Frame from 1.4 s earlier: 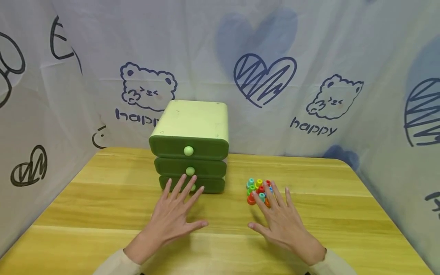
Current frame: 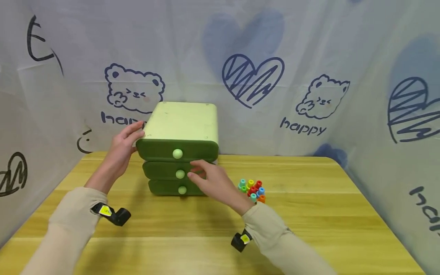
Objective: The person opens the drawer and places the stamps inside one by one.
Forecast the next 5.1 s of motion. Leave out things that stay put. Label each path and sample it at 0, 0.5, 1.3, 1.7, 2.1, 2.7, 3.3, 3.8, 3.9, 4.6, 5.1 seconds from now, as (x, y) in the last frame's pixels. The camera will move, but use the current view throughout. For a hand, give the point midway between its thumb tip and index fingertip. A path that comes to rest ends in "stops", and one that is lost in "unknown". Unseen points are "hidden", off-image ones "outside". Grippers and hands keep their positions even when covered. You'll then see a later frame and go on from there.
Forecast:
green top drawer with round knob: (177, 150) (177, 150) (177, 150) (177, 151) (175, 157) (174, 164) (172, 174) (173, 177) stops
right hand: (189, 167) (179, 162) (176, 160) (176, 162) (175, 168) (174, 175) (171, 190) (172, 195) (172, 196) (192, 194) (231, 176)

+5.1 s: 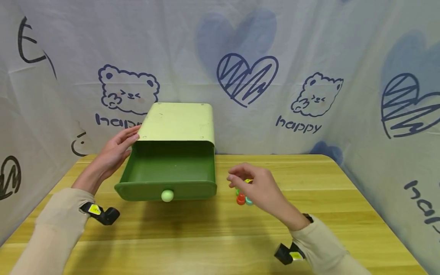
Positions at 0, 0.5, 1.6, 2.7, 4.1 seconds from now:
orange stamp: (259, 200) (259, 200) (258, 200) (261, 199) (239, 166)
right hand: (227, 175) (252, 176) (255, 195) (257, 194) (237, 163)

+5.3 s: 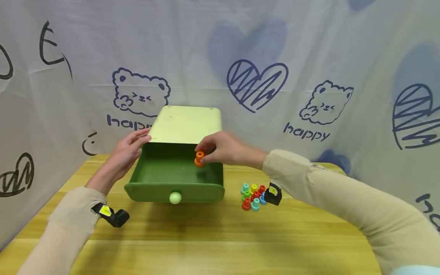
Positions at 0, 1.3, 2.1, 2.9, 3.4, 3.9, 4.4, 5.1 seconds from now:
orange stamp: (199, 160) (185, 170) stops
right hand: (198, 157) (186, 165) (208, 159) (244, 184) (254, 195) (253, 199) stops

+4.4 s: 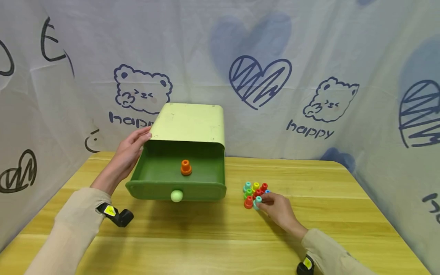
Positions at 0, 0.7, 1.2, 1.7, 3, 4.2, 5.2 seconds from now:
turquoise stamp: (258, 203) (258, 202) (260, 192) (254, 184) (238, 159) (207, 158) (195, 166)
right hand: (254, 199) (255, 197) (257, 187) (252, 178) (235, 157) (205, 155) (193, 164)

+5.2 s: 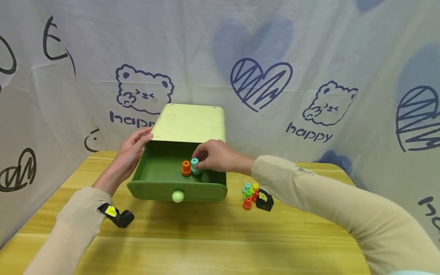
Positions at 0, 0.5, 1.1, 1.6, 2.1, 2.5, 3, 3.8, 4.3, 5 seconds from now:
right hand: (194, 164) (196, 163) (213, 154) (236, 159) (246, 175) (249, 189) (246, 195) (245, 199) (246, 197) (244, 192)

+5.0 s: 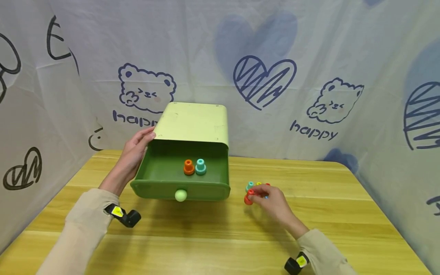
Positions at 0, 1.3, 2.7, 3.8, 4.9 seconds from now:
red stamp: (249, 198) (253, 172) (239, 160) (218, 158) (206, 167)
right hand: (247, 191) (248, 167) (237, 158) (216, 157) (204, 164)

